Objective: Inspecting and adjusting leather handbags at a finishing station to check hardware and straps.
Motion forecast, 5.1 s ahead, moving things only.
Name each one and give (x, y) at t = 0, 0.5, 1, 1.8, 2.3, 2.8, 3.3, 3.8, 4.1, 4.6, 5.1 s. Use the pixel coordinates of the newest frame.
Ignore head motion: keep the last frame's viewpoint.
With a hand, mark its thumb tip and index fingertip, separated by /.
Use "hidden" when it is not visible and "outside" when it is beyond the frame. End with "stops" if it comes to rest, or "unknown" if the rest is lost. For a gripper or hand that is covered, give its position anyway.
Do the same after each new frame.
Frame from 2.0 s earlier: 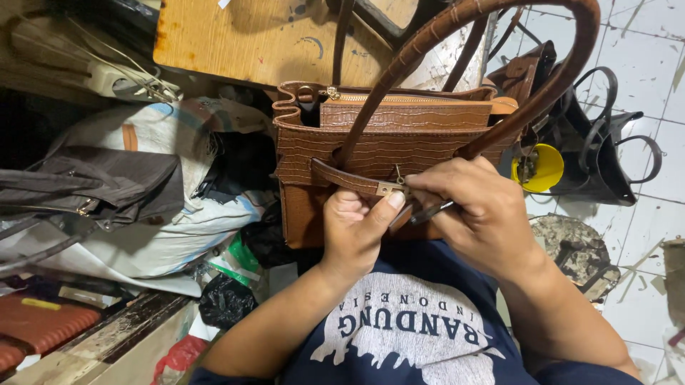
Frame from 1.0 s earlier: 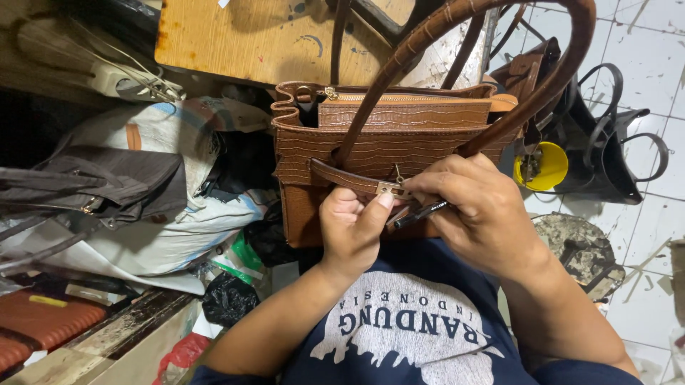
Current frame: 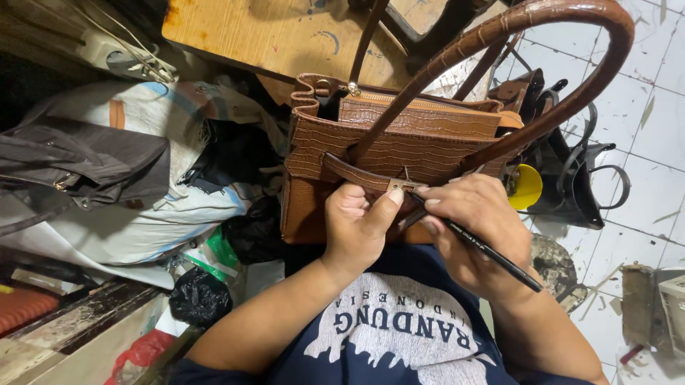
black pen: (479, 245) (479, 245) (470, 261) (474, 238) (475, 230) (477, 222) (469, 250) (466, 236) (470, 231) (463, 244) (460, 240)
right hand: (430, 221)/(428, 210) (426, 218)/(426, 209) (423, 221)/(429, 212) (425, 211)/(427, 206) (426, 208)/(426, 204) (430, 210)/(427, 198) (420, 213)/(426, 211) (420, 215)/(416, 206) (421, 211)/(418, 200) (416, 219)/(412, 206) (414, 220)/(414, 209)

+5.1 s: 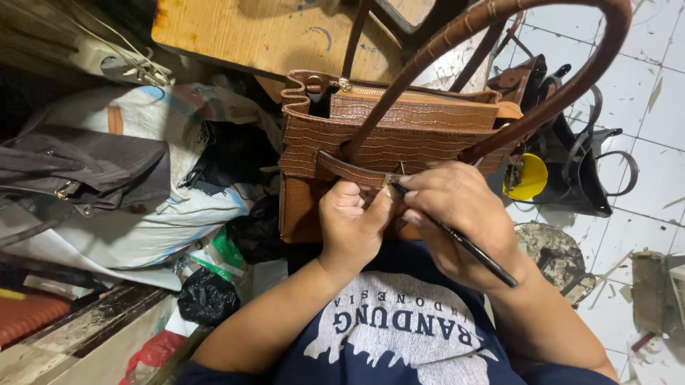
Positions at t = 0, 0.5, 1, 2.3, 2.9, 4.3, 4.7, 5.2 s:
brown crocodile-pattern leather handbag: (386, 157) (390, 160) (395, 160) (405, 166) (413, 158) (412, 160) (407, 163) (413, 179)
black pen: (457, 236) (493, 209) (442, 218) (583, 216) (562, 188) (544, 51) (528, 42) (526, 135)
small metal clasp plate: (396, 182) (404, 186) (403, 185) (517, 191) (520, 165) (508, 58) (496, 59) (482, 59)
left hand: (389, 189)/(390, 191) (397, 189)/(401, 187) (388, 192)/(407, 193) (420, 223)/(406, 199) (398, 182)/(388, 174) (394, 215)/(387, 182) (309, 145)/(257, 85) (322, 153)/(302, 100)
right hand: (410, 218)/(410, 206) (469, 182)/(463, 169) (420, 199)/(422, 178) (524, 190)/(538, 180) (507, 176)/(526, 156) (502, 57)/(505, 54) (494, 40)/(497, 48) (476, 157)/(493, 124)

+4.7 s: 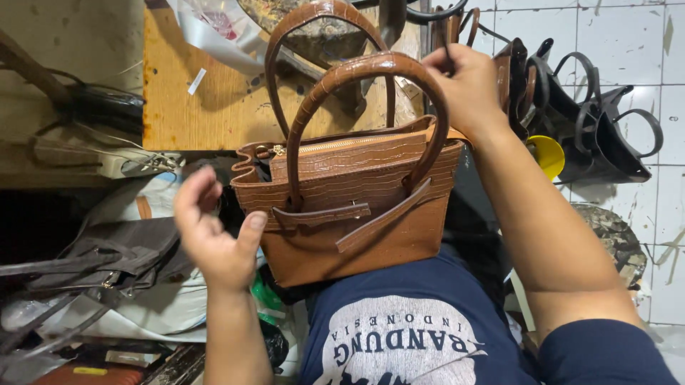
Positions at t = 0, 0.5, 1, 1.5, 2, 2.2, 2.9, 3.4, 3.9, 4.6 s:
brown crocodile-pattern leather handbag: (351, 203) (361, 216) (373, 224) (367, 227) (366, 217) (364, 216) (361, 207) (358, 213) stops
black pen: (448, 60) (472, 143) (482, 136) (480, 134) (478, 135) (477, 134) (445, 50) (573, 40) (401, 193) (399, 209)
small metal clasp plate: (422, 84) (408, 88) hidden hidden hidden hidden (412, 71) (506, 43) (360, 198) (361, 198)
left hand: (253, 214)/(204, 175) (277, 212)/(256, 169) (295, 215)/(271, 187) (372, 255)/(352, 216) (346, 214)/(346, 195) (347, 212)/(347, 193) (353, 206)/(346, 192) (352, 206)/(347, 193) (355, 207)/(346, 193) (350, 206)/(349, 193)
right hand: (418, 65)/(422, 72) (431, 175)/(441, 139) (431, 178)/(449, 138) (433, 175)/(456, 142) (430, 170)/(451, 139) (430, 168)/(450, 136) (410, 86)/(437, 68) (507, 47)/(518, 48) (400, 196)/(378, 186) (393, 193)/(377, 176)

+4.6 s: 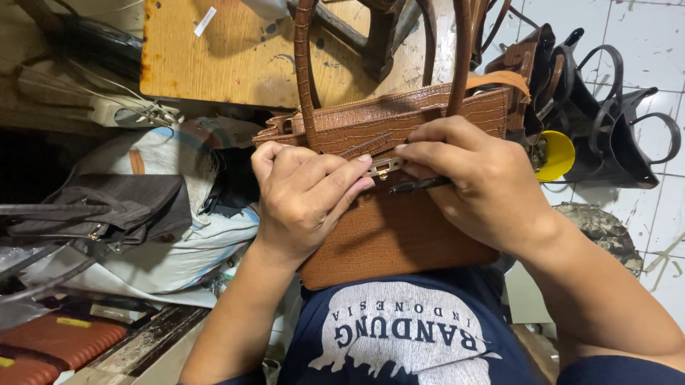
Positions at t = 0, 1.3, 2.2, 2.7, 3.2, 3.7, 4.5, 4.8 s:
black pen: (420, 185) (391, 163) (397, 168) (417, 166) (410, 171) (398, 167) (388, 169) (389, 169)
left hand: (367, 177)/(368, 162) (370, 183)/(361, 178) (375, 183)/(364, 150) (376, 199)/(376, 182) (384, 184)/(390, 182) (370, 185)/(358, 153) (375, 177)/(373, 161) (375, 172)/(379, 161)
right hand: (414, 167)/(401, 146) (423, 166)/(417, 166) (424, 171)/(406, 162) (435, 171)/(411, 162) (436, 174)/(416, 166) (430, 168)/(409, 159) (420, 168)/(405, 166) (422, 167)/(409, 166)

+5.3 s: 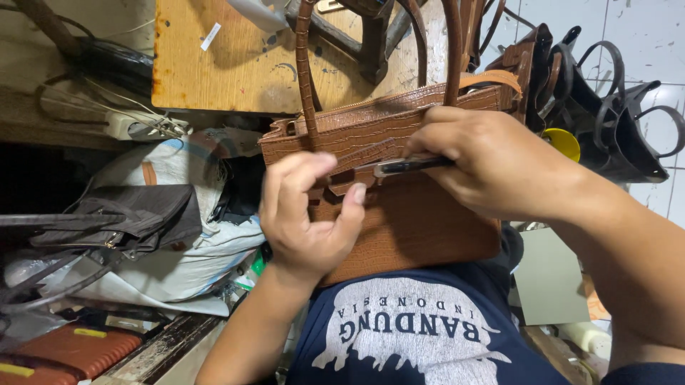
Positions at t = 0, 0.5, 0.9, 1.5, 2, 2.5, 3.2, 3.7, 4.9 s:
brown crocodile-pattern leather handbag: (385, 186) (399, 180) (402, 179) (395, 182) (395, 181) (397, 175) (399, 177) (398, 177) (393, 181)
black pen: (417, 165) (437, 167) (484, 149) (536, 225) (453, 217) (453, 221) (452, 225) (448, 227) (537, 200)
small metal clasp plate: (383, 170) (402, 172) (409, 171) (404, 169) stops
left hand: (354, 184)/(329, 163) (412, 176)/(403, 174) (410, 170)/(399, 175) (405, 169)/(401, 170) (406, 168)/(401, 170) (387, 168)/(395, 175) (377, 164)/(396, 175) (399, 177)/(396, 169) (400, 172)/(390, 171)
right hand: (433, 170)/(411, 157) (451, 172)/(432, 162) (493, 126)/(478, 127) (458, 195)/(451, 181) (420, 178)/(424, 152) (423, 166)/(424, 151) (426, 175)/(422, 155) (429, 181)/(422, 157) (497, 195)/(479, 179)

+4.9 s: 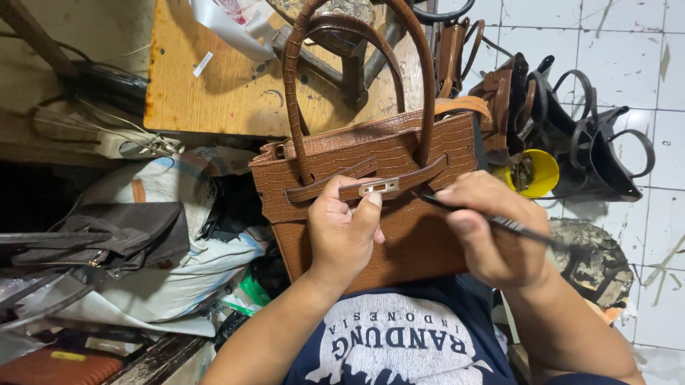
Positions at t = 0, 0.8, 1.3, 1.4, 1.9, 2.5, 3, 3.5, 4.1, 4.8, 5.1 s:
black pen: (495, 221) (452, 238) (456, 232) (453, 235) (448, 235) (478, 239) (405, 232) (402, 233) (511, 237) (437, 238) (437, 238)
right hand: (459, 216)/(445, 202) (407, 219)/(403, 206) (410, 215)/(406, 205) (407, 216)/(403, 203) (408, 218)/(403, 204) (446, 223)/(427, 213) (393, 191)/(381, 180) (393, 191)/(380, 178) (488, 225)/(440, 188) (389, 218)/(388, 212) (387, 218)/(387, 213)

